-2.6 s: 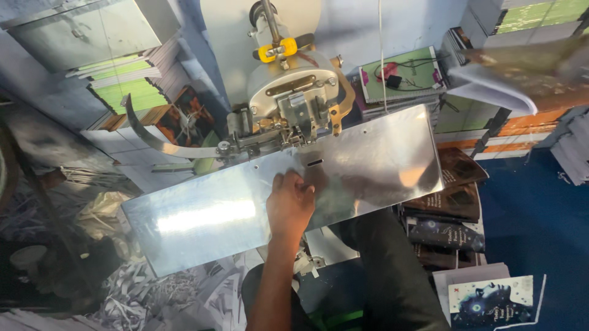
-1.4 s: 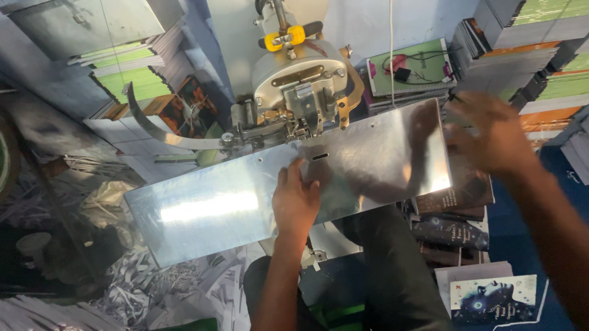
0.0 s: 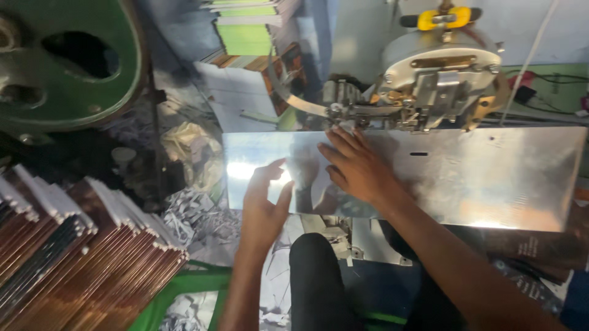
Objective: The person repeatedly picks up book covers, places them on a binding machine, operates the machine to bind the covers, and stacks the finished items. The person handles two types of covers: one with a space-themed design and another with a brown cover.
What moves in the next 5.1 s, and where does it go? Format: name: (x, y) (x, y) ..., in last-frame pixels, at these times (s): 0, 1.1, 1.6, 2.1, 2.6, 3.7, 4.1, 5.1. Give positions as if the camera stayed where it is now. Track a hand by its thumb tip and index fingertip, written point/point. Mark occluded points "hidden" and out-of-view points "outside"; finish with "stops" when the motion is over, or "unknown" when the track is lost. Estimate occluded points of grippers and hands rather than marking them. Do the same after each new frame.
space-themed notebook: hidden outside outside outside outside (255, 190) (268, 192) (246, 192)
left hand: (290, 185)/(280, 160) outside outside (36, 233)/(41, 221) (112, 245)/(105, 228) (200, 171)/(191, 153) (213, 178)/(205, 158) (207, 240)/(202, 220)
right hand: (330, 170)/(322, 145) (297, 173)/(294, 142) (298, 172)/(295, 141) (203, 197)/(206, 186) (103, 203)/(100, 201) (316, 187)/(306, 175) (326, 188)/(316, 175) (307, 185)/(298, 174)

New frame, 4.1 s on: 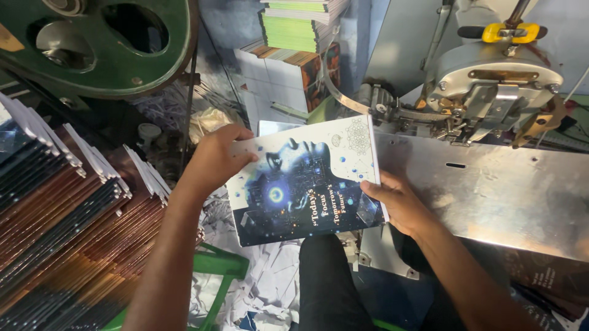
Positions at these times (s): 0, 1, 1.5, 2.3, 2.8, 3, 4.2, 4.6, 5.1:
space-themed notebook: (306, 181) (282, 178) (249, 175) (268, 155) (301, 168) (311, 170) (401, 184) (413, 184) (417, 187)
left hand: (255, 159)/(250, 138) (236, 220)/(233, 200) (201, 215)/(199, 193) (200, 130)/(206, 126) (248, 135)/(247, 136) (260, 134)/(259, 138) (341, 143)/(330, 142) (354, 145)/(342, 149) (359, 145)/(346, 147)
right hand: (365, 185)/(353, 172) (346, 180)/(335, 168) (333, 213)/(326, 197) (332, 156)/(323, 149) (352, 149)/(362, 168) (363, 148)/(373, 167) (466, 165)/(478, 176) (478, 171)/(492, 141) (485, 177)/(498, 144)

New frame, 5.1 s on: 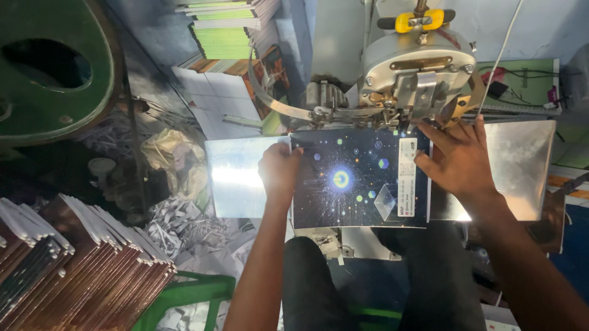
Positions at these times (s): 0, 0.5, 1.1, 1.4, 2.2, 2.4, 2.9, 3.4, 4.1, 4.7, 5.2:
space-themed notebook: (361, 178) (377, 179) (401, 176) (419, 178) (457, 174) (460, 174) (459, 174) (546, 169) outside outside (509, 329)
left hand: (300, 148)/(289, 152) (314, 156)/(314, 146) (338, 155)/(339, 146) (354, 159)/(356, 146) (388, 157)/(388, 142) (389, 157)/(390, 143) (391, 163)/(395, 144) (390, 169)/(391, 160) (393, 173)/(389, 163) stops
right hand: (417, 158)/(422, 124) (438, 160)/(445, 125) (463, 158)/(471, 123) (446, 148)/(457, 119) (435, 154)/(446, 124) (438, 154)/(448, 127) (462, 161)/(451, 120) (556, 162)/(544, 134) outside outside (578, 277)/outside

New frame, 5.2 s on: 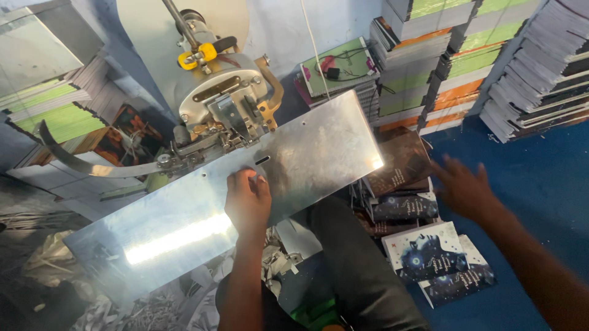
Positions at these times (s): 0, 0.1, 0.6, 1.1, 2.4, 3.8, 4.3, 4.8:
left hand: (261, 179)/(253, 172) (261, 179)/(250, 167) (260, 182)/(253, 164) (238, 205)/(226, 182) outside outside outside outside
right hand: (436, 193)/(432, 162) (419, 170)/(418, 139) (344, 145)/(343, 110) (271, 154)/(275, 123) (253, 158)/(259, 130) outside outside (70, 318)/(59, 303)

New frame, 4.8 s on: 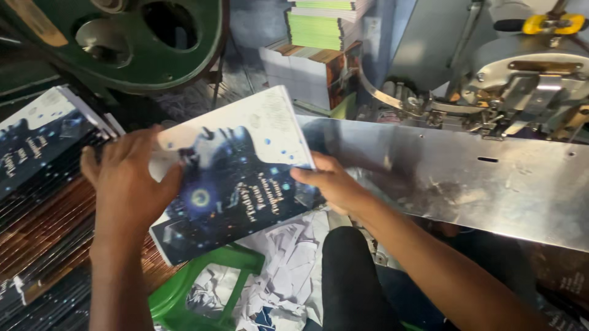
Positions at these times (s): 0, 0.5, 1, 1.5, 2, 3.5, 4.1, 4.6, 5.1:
space-themed notebook: (230, 175) (290, 171) (307, 162) (282, 171) (280, 174) (325, 157) (360, 164) (388, 168) (424, 173)
left hand: (178, 166)/(158, 128) (242, 157)/(234, 131) (231, 170)/(233, 173) (248, 218)/(244, 201) (224, 211)/(225, 195) (278, 121)/(277, 121) (314, 125)/(305, 132) (339, 128)/(324, 136) (370, 134)/(353, 137)
right hand: (295, 174)/(286, 158) (354, 176)/(343, 160) (379, 172)/(367, 156) (366, 173)/(351, 157) (363, 219)/(352, 206) (384, 138)/(388, 155) (420, 145)/(429, 160) (453, 148)/(465, 160) (492, 152)/(507, 168)

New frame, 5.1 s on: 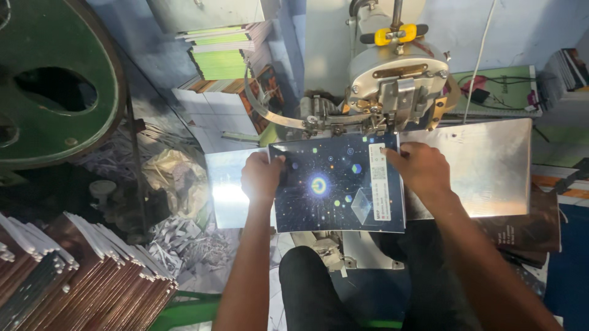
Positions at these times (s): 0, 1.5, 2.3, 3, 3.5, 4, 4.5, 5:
space-themed notebook: (337, 184) (363, 183) (403, 180) (412, 181) (443, 176) (453, 176) (456, 178) (479, 171)
left hand: (283, 160)/(270, 166) (306, 158)/(299, 149) (346, 162)/(339, 149) (352, 161)/(345, 149) (374, 171)/(371, 149) (384, 174)/(381, 149) (387, 174)/(384, 149) (379, 170)/(370, 149)
right hand: (383, 153)/(401, 163) (418, 159)/(424, 129) (461, 154)/(469, 126) (449, 151)/(463, 122) (414, 150)/(420, 122) (426, 151)/(434, 130) (437, 159)/(445, 127) (484, 156)/(479, 120)

